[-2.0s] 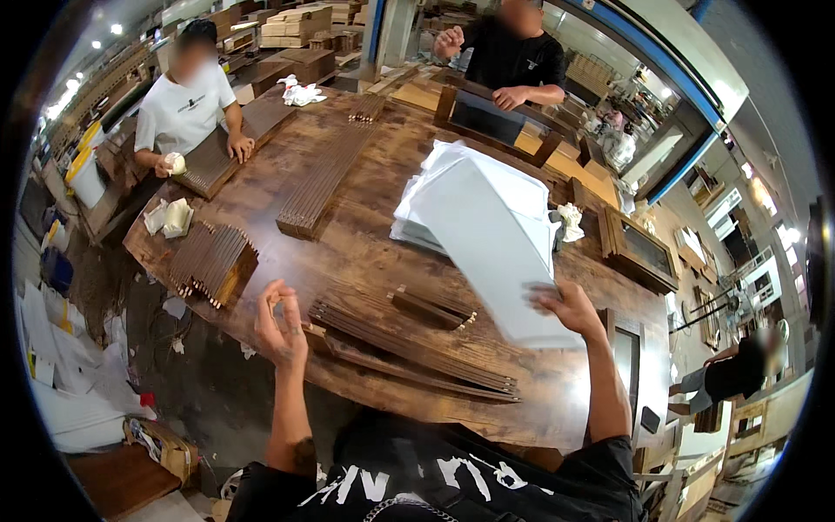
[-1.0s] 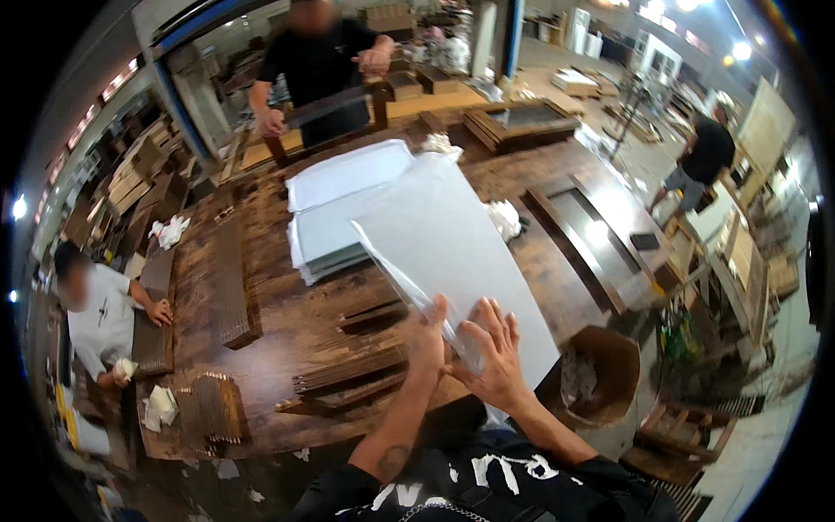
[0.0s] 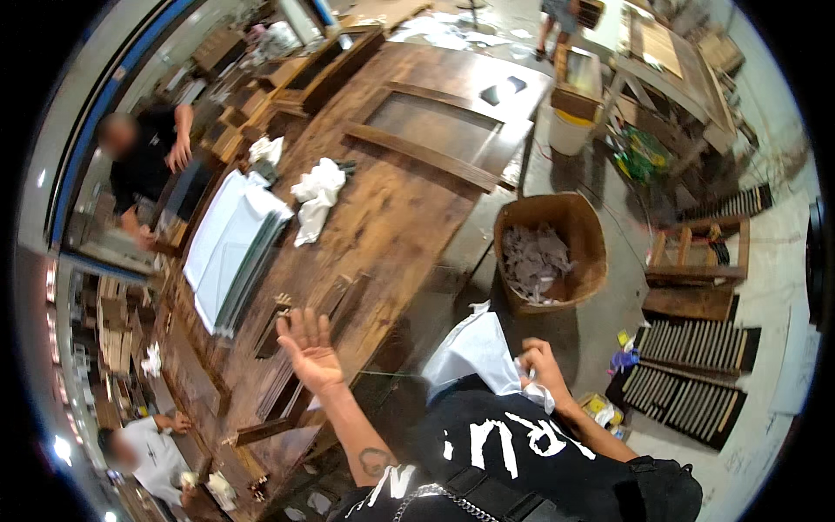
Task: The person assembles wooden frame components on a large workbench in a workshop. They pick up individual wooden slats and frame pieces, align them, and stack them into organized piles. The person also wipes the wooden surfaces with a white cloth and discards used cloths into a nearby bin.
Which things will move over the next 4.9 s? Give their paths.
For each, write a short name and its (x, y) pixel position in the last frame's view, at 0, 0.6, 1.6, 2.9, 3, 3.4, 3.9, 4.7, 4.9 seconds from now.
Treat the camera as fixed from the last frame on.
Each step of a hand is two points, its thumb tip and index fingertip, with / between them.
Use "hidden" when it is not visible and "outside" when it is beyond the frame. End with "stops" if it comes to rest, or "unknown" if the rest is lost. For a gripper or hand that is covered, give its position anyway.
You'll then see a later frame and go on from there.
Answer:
clear glass pane: (337, 365) (337, 305) (331, 331) (263, 394) (261, 394) (259, 393) (258, 398) (275, 392) (275, 388)
white paper sheet: (472, 352) (523, 352) (569, 261) hidden hidden hidden hidden hidden hidden
left hand: (280, 339)/(281, 317) (280, 333)/(278, 312) (280, 362)/(277, 339) (239, 432)/(242, 426) (237, 432)/(240, 426) (235, 432)/(239, 425) (241, 436)/(241, 429) (233, 427)/(228, 438) (234, 428)/(228, 436)
right hand: (519, 378)/(516, 362) (526, 359)/(529, 350) (565, 241)/(581, 245) (290, 341)/(284, 338) (288, 344)/(282, 340) (289, 348)/(283, 345) (288, 350)/(279, 351) (323, 331)/(319, 323) (328, 324)/(323, 315)

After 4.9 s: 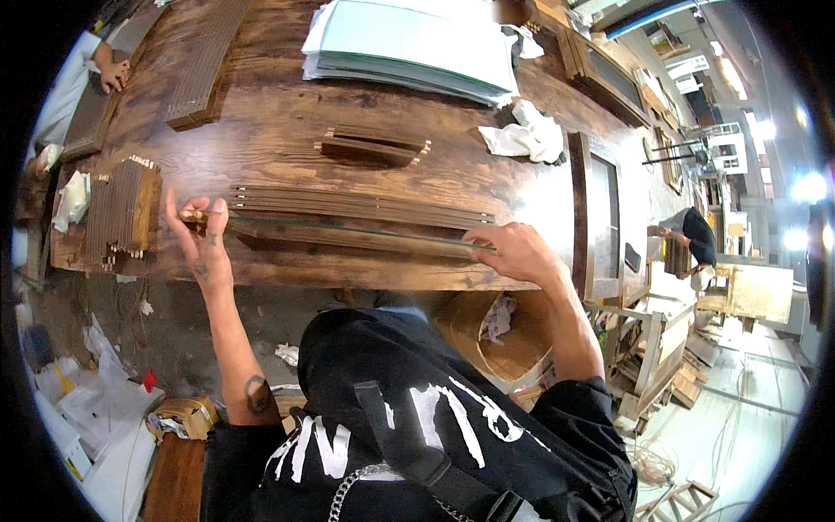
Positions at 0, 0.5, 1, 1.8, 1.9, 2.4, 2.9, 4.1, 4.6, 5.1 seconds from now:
clear glass pane: (355, 235) (356, 253) (356, 251) (335, 253) (329, 247) (322, 235) (319, 229) (352, 233) (357, 242) (359, 239)
L-shaped wooden frame section: (350, 240) (349, 245) (347, 244) (334, 241) (329, 240) (325, 237) (330, 237) (328, 234) (358, 240) (353, 242)
short wooden slat with dowels: (368, 154) (368, 154) (368, 154) (368, 154) (368, 154) (424, 171) (514, 222) (501, 237) (503, 247) (499, 248)
left hand: (215, 203)/(176, 190) (210, 218)/(169, 206) (213, 218)/(180, 204) (188, 231)/(163, 220) (182, 228)/(159, 218) (177, 212)/(157, 209) (164, 221)/(145, 215) (169, 214)/(147, 208) (164, 223)/(144, 216) (176, 206)/(157, 198)
right hand: (480, 258)/(474, 238) (482, 264)/(475, 259) (501, 264)/(489, 247) (512, 192)/(474, 177) (472, 174)/(451, 163) (454, 167)/(455, 153) (531, 216)/(530, 201) (499, 241)/(497, 225) (523, 233)/(488, 231) (522, 239)/(485, 238)

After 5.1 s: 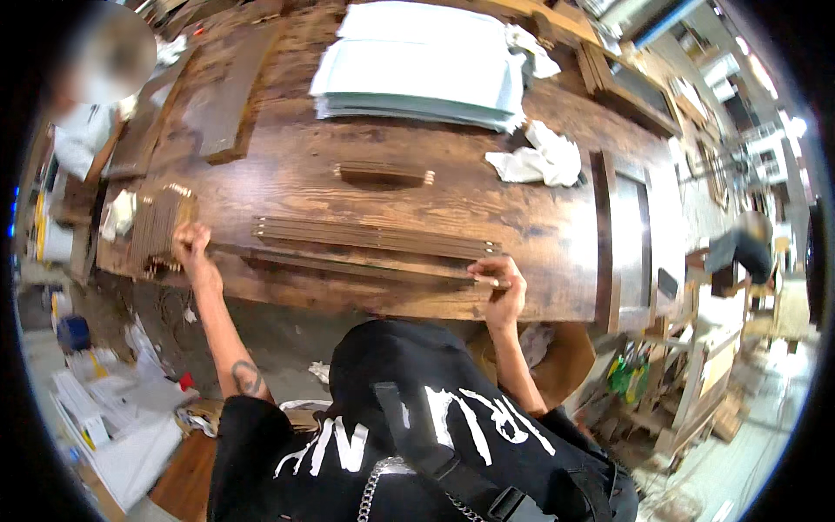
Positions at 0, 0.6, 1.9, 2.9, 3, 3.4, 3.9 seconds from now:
clear glass pane: (350, 268) (344, 278) (281, 270) (265, 275) (267, 277) (273, 278) (267, 286)
L-shaped wooden frame section: (352, 270) (341, 276) (294, 292) (276, 299) (277, 300) (281, 297) (269, 293)
short wooden slat with dowels: (485, 279) (487, 306) (385, 334) (369, 349) (371, 352) (373, 343) (375, 326)
long wooden rail: (376, 231) (371, 213) (294, 221) (280, 234) (282, 235) (290, 244) (286, 277)
left hand: (203, 232)/(189, 223) (212, 240)/(196, 229) (172, 228)/(201, 203) (163, 238)/(195, 217) (164, 237)/(196, 216) (169, 227)/(199, 212) (167, 256)/(187, 239)
right hand: (515, 269)/(479, 268) (442, 214)/(445, 211) (430, 284)/(379, 230) (425, 311)/(377, 256) (423, 314)/(376, 260) (433, 312)/(382, 265) (431, 326)/(372, 289)

